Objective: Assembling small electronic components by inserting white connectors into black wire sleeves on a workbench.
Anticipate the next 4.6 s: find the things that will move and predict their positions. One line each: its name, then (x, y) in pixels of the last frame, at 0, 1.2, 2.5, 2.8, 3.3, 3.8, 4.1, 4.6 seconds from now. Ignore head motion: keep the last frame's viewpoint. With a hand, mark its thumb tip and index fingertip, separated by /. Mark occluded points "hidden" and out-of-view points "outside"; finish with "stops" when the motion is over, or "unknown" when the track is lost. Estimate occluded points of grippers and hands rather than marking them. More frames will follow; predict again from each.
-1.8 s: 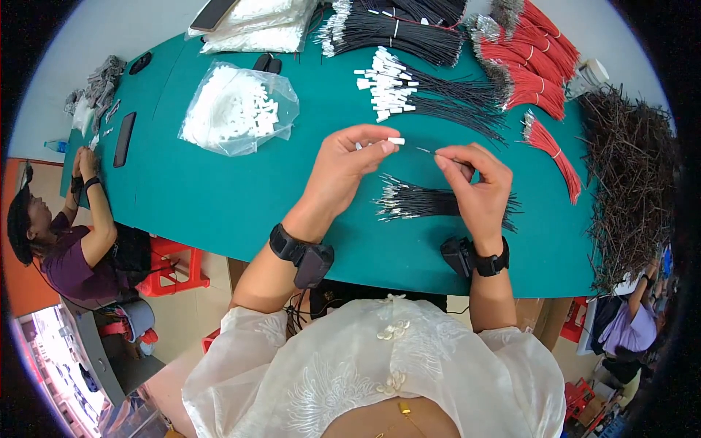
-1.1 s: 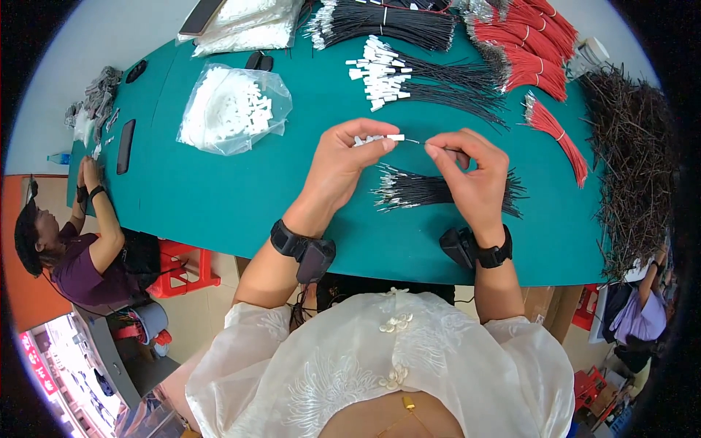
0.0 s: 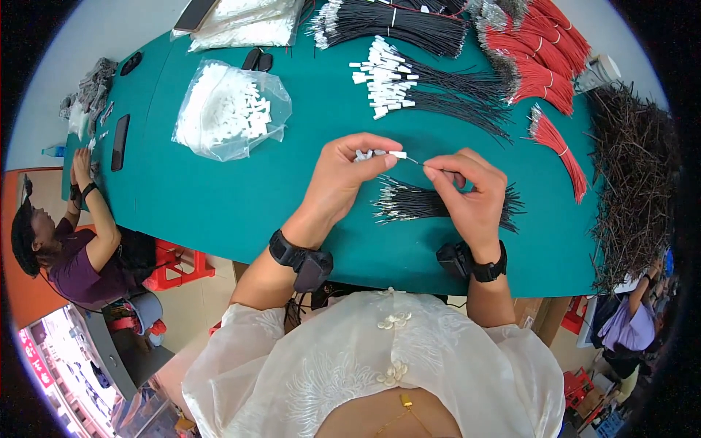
black wire: (452, 176) (423, 162) stops
white connector: hidden hidden (383, 140) (391, 144) (394, 146) (394, 149) (397, 154) (399, 157)
handful of white connectors: (365, 155) (349, 157) (361, 151) (361, 154) (361, 159) stops
left hand: (392, 162)/(396, 150) (359, 123)/(370, 115) (383, 141)/(393, 130) (385, 148)/(399, 134) (390, 149)/(398, 136) (390, 153)/(395, 145) (394, 157)/(398, 149) (399, 161)/(402, 154)
right hand: (430, 169)/(431, 163) (430, 180)/(430, 169) (428, 157)/(431, 150) (432, 155)/(434, 147) (432, 155)/(435, 151) (433, 157)/(436, 157) (429, 160)/(434, 159) (426, 161)/(430, 159)

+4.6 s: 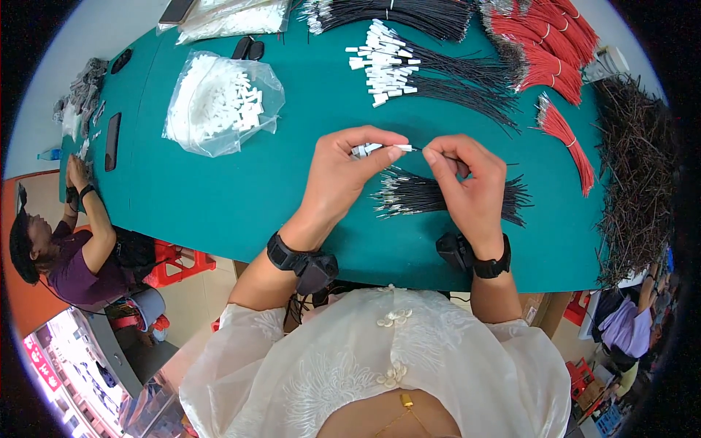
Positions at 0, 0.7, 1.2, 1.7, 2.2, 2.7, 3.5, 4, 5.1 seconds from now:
black wire: (453, 161) (460, 147) (442, 141) stops
black wire: hidden hidden hidden hidden (439, 178) (438, 173) (433, 163) (435, 174) (455, 175)
white connector: (402, 148) (414, 135) (423, 132) stops
white connector: hidden hidden (375, 127) (386, 124) (381, 126) (385, 129) (386, 128) (388, 130) (396, 141)
handful of white connectors: (364, 150) (360, 154) (357, 157) (350, 139) (352, 137) (349, 137) (350, 136) (352, 137) (356, 146)
left hand: (401, 152)/(405, 144) (386, 136)/(391, 122) (367, 123)/(384, 116) (378, 128)/(388, 113) (379, 126)/(387, 113) (377, 130)/(384, 121) (378, 130)/(383, 123) (377, 125)/(384, 128) (388, 133)/(387, 147)
right hand: (431, 152)/(435, 150) (435, 146)/(438, 138) (420, 181)/(424, 172) (420, 182)/(423, 179) (428, 173)/(430, 170) (429, 167)/(429, 163) (434, 163)/(428, 156) (422, 168)/(421, 157) (434, 155)/(437, 154)

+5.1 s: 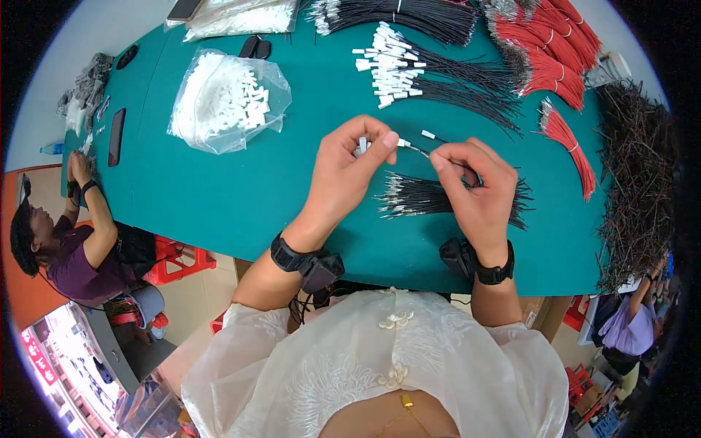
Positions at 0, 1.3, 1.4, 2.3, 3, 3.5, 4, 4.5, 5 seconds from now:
black wire: (459, 177) (459, 171) (458, 170) (450, 160) (445, 121) stops
black wire: hidden hidden hidden hidden hidden (442, 170) (446, 173) (464, 161) (463, 164)
white connector: (401, 142) (414, 157) (409, 152) (406, 146) (400, 105) stops
handful of white connectors: (361, 147) (377, 156) (371, 153) (367, 149) (350, 149) (356, 139) (364, 150) (374, 160) (368, 164)
left hand: (394, 134)/(392, 148) (410, 152)/(409, 158) (404, 146)/(404, 154) (398, 139)/(398, 151) (362, 110)/(370, 119) (387, 132)/(392, 129) (397, 142)/(398, 143) (375, 126)/(395, 127) (380, 125)/(395, 120)
right hand: (438, 157)/(441, 155) (431, 160)/(433, 155) (431, 161)/(434, 155) (452, 146)/(452, 139) (460, 140)/(465, 131) (441, 168)/(444, 164) (430, 170)/(431, 166) (443, 154)/(445, 146) (439, 156)/(443, 150)

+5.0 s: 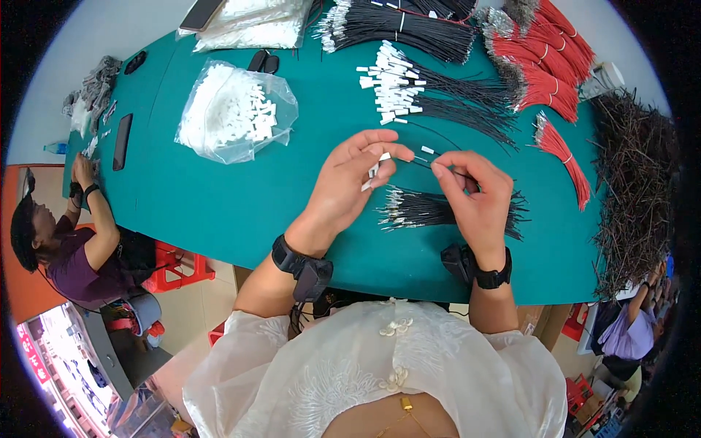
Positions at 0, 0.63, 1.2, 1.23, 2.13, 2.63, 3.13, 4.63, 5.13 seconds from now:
black wire: (460, 175) (461, 174) (460, 174) (460, 174) (462, 176) (461, 177) (460, 180) hidden (449, 140)
white connector: (384, 157) (389, 155) (394, 154) (394, 156) (404, 155) (404, 156) (409, 165) (413, 172) (411, 130)
handful of white connectors: (370, 176) (368, 180) (364, 182) (364, 182) (364, 169) (364, 161) (370, 165) (374, 170) (350, 156)
left hand: (382, 139)/(396, 135) (383, 139)/(397, 137) (390, 146)/(397, 138) (389, 146)/(397, 138) (393, 154)/(398, 146) (395, 155)/(398, 150) (402, 166)/(403, 161) (405, 173)/(406, 168) (358, 131)/(367, 120)

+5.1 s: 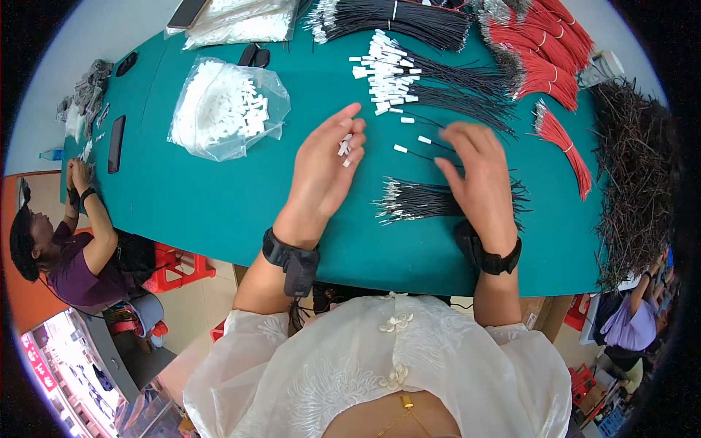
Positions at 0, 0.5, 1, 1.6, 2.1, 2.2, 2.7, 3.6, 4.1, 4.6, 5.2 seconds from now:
white connector: hidden hidden hidden (379, 136) (393, 143) (393, 140) (396, 146) (395, 143) (399, 146) (403, 150) (408, 155)
handful of white connectors: (345, 149) (349, 152) (361, 177) (365, 175) hidden hidden hidden hidden hidden hidden hidden
left hand: (352, 123)/(362, 112) (348, 121)/(371, 118) (375, 125)/(398, 133) (380, 131)/(405, 132) (387, 142)/(401, 130) (386, 140)/(400, 130) (388, 146)/(402, 135) (385, 142)/(387, 136) (388, 144)/(386, 141) (391, 150)/(389, 147) (397, 157)/(400, 149)
right hand: (445, 157)/(448, 143) (424, 187)/(426, 178) (435, 165)/(437, 160) (440, 158)/(440, 152) (442, 156)/(445, 152) (441, 156)/(445, 153) (441, 156)/(445, 153) (442, 157)/(446, 156) (436, 158)/(439, 157) stops

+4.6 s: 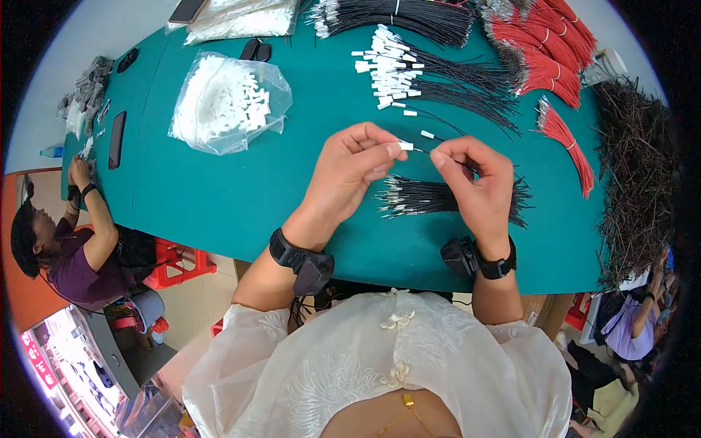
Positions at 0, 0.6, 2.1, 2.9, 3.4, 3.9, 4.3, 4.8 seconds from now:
black wire: (463, 164) (464, 165) hidden (458, 143) stops
white connector: (405, 146) (410, 151) (408, 151) (412, 131) stops
handful of white connectors: hidden hidden (366, 158) (360, 147) (357, 152) (338, 135) (346, 146) (353, 141)
left hand: (394, 145)/(392, 142) (400, 152)/(402, 145) (404, 154)/(402, 148) (394, 139)/(396, 132) (352, 116)/(363, 116) (338, 109)/(352, 103) (351, 113)/(367, 104) (352, 111)/(384, 111)

